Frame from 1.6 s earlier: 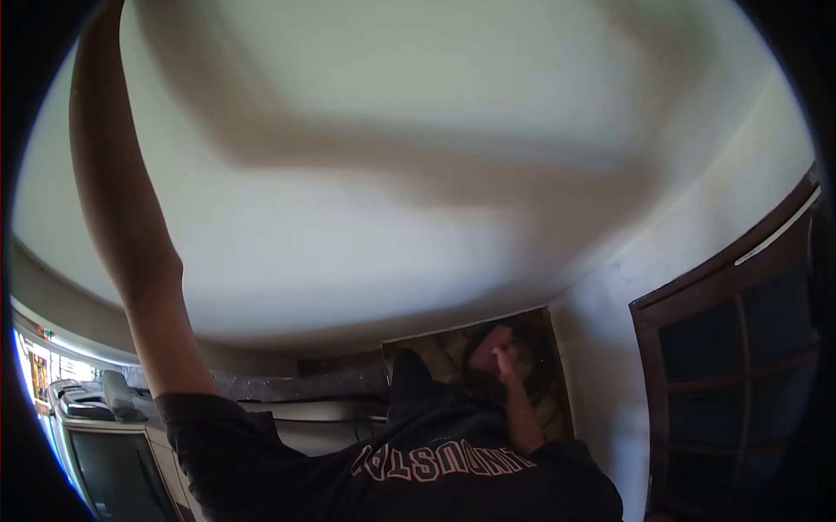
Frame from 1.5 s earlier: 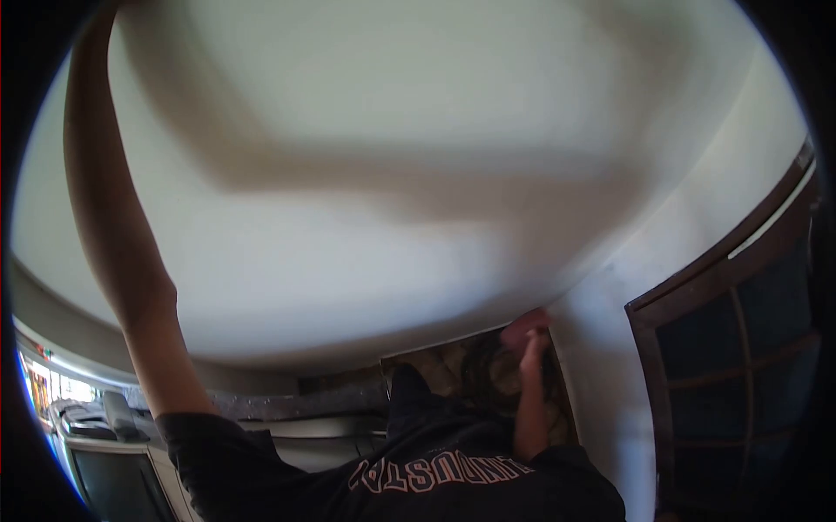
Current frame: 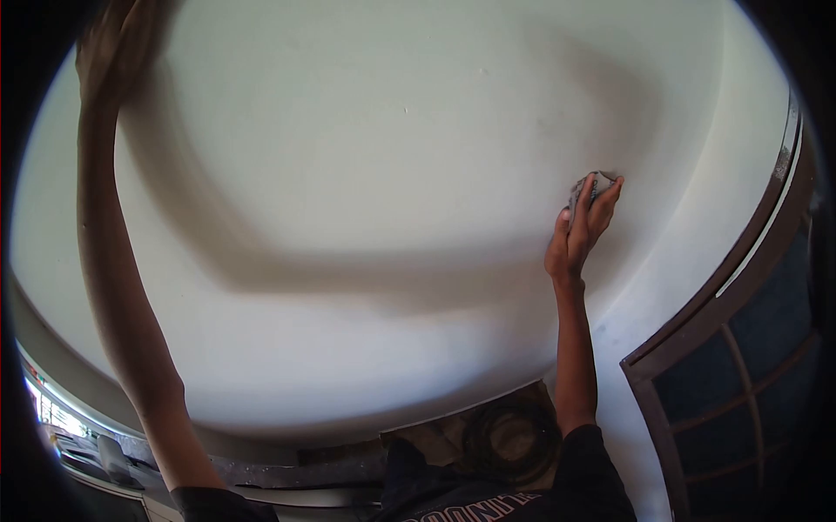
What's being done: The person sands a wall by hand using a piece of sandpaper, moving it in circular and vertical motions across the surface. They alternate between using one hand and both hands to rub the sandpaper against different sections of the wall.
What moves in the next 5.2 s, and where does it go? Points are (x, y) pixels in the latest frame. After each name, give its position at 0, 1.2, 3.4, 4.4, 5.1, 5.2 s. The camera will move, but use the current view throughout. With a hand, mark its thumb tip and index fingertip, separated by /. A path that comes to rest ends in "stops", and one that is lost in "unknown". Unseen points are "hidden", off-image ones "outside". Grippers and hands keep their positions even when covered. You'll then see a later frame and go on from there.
reddish-brown sandpaper sheet with printed backing: (592, 193) (544, 356) hidden (540, 138) (588, 49) (537, 153)
right hand: (571, 209)/(591, 172) (559, 354)/(558, 348) unknown

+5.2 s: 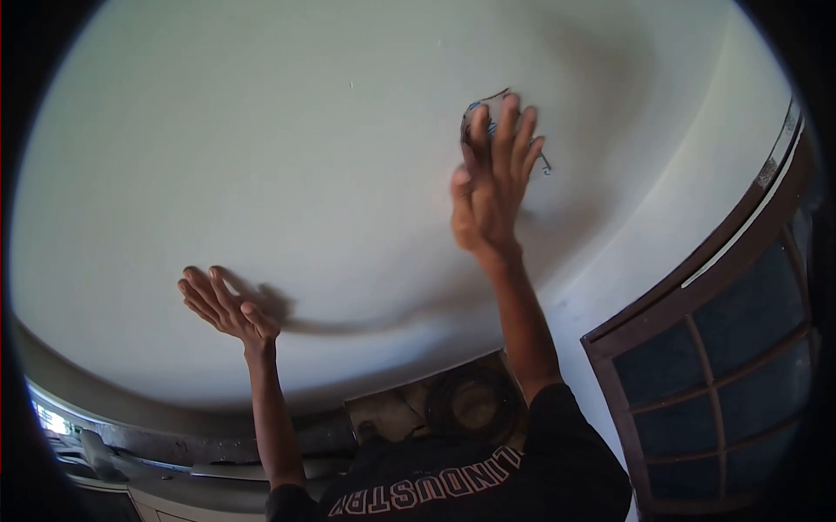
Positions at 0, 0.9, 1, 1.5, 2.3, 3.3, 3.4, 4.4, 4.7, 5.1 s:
reddish-brown sandpaper sheet with printed backing: (496, 133) (507, 219) (545, 261) (591, 259) (653, 48) (600, 106) (517, 106) (530, 144) (533, 135) (501, 164)
left hand: (244, 304)/(208, 265) (243, 311)/(209, 267) (245, 324)/(214, 271) (346, 413)/(324, 350) (327, 424)/(316, 381) (316, 426)/(309, 385) (305, 422)/(302, 383) (390, 417)/(371, 364) (493, 104)/(528, 51) (453, 48)/outside
right hand: (461, 140)/(484, 79) (497, 247)/(504, 202) (570, 276)/(551, 241) (608, 264)/(598, 220) (617, 25)/outside (583, 106)/(604, 80) (504, 118)/(531, 72) (501, 159)/(507, 113) (506, 133)/(524, 87) (472, 169)/(487, 119)

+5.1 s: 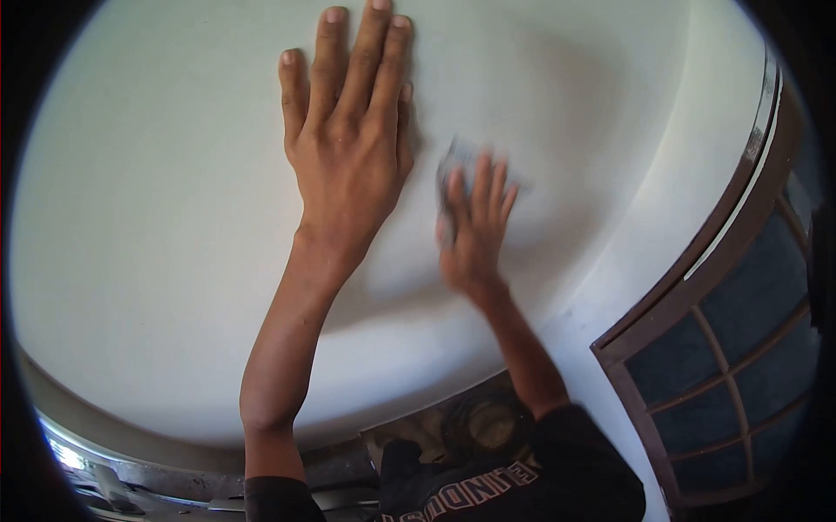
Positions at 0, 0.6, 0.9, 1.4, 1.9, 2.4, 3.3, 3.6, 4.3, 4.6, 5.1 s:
reddish-brown sandpaper sheet with printed backing: (473, 185) (427, 157) (426, 119) (456, 148) (474, 193) (444, 246) (560, 195) (533, 209) (522, 204) (522, 210) (510, 222)
left hand: (401, 79)/(391, 21) (297, 112)/(282, 33) (207, 152)/(206, 92) (203, 156)/(204, 94) (212, 155)/(206, 95) (226, 159)/(208, 99) (248, 187)/(209, 97) (246, 195)/(211, 99) (263, 188)/(206, 94) (264, 183)/(211, 93) (256, 189)/(213, 95)
right hand: (445, 194)/(453, 142) (396, 183)/(400, 117) (402, 156)/(396, 92) (423, 174)/(436, 107) (444, 214)/(453, 160) (427, 258)/(448, 211) (539, 199)/(572, 173) (518, 224)/(532, 177) (528, 187)/(547, 165) (521, 194)/(545, 177) (485, 235)/(502, 201)

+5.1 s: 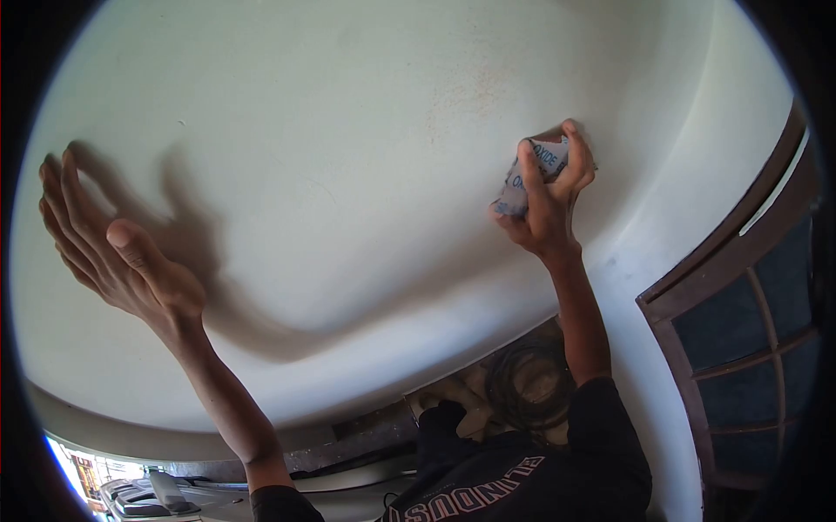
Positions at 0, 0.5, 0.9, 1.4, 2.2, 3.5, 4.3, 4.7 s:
reddish-brown sandpaper sheet with printed backing: (536, 174) (530, 155) (606, 103) (668, 52) (667, 67) (674, 102) (477, 220) (395, 262)
left hand: (125, 240)/(78, 141) (119, 268)/(76, 143) (124, 280)/(70, 150) (124, 274)/(70, 149) (135, 302)/(80, 163) (150, 276)/(79, 152) (132, 278)/(80, 159) (140, 298)/(93, 233)
right hand: (502, 194)/(520, 144) (494, 178)/(503, 122) (586, 97)/(610, 61) (648, 42)/(662, 15) (663, 68)/(668, 39) (662, 128)/(671, 109) (485, 258)/(482, 217) (407, 292)/(391, 260)

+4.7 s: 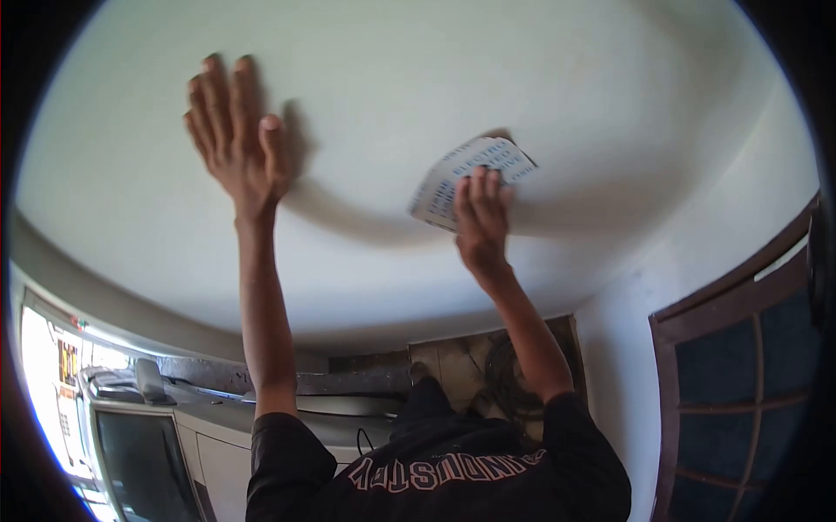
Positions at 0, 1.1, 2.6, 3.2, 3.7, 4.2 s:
reddish-brown sandpaper sheet with printed backing: (470, 180) (425, 166) (550, 56) (443, 73) (475, 93) (501, 68)
left hand: (273, 116)/(244, 57) (159, 256)/(141, 230) (147, 238)/(152, 207) (154, 226)/(148, 198) (152, 226)/(148, 194) (154, 218)/(153, 189)
right hand: (471, 209)/(468, 177) (390, 166)/(482, 143) (544, 79)/(556, 52) (414, 103)/(464, 45) (431, 94)/(507, 62) (516, 76)/(502, 22)

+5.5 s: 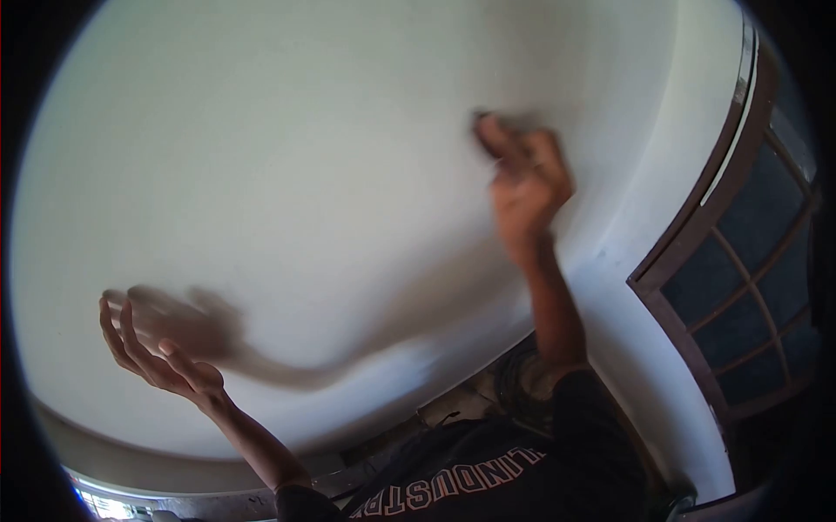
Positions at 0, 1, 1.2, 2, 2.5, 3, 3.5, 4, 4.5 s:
reddish-brown sandpaper sheet with printed backing: (499, 138) (488, 128) (494, 121) (323, 215) (354, 89) (350, 68) (386, 65) (533, 27) outside
left hand: (158, 347)/(121, 302) (166, 334)/(115, 302) (168, 338)/(114, 300) (151, 383)/(104, 327) (147, 382)/(106, 328) (148, 384)/(106, 330) (155, 338)/(100, 250) (275, 36)/(200, 0) (253, 75)/(183, 18)
right hand: (499, 144)/(490, 115) (453, 162)/(483, 98) (451, 148)/(491, 85) (308, 234)/(311, 165) (307, 153)/(325, 66) (317, 131)/(330, 52) (362, 115)/(386, 25) (521, 45)/outside outside

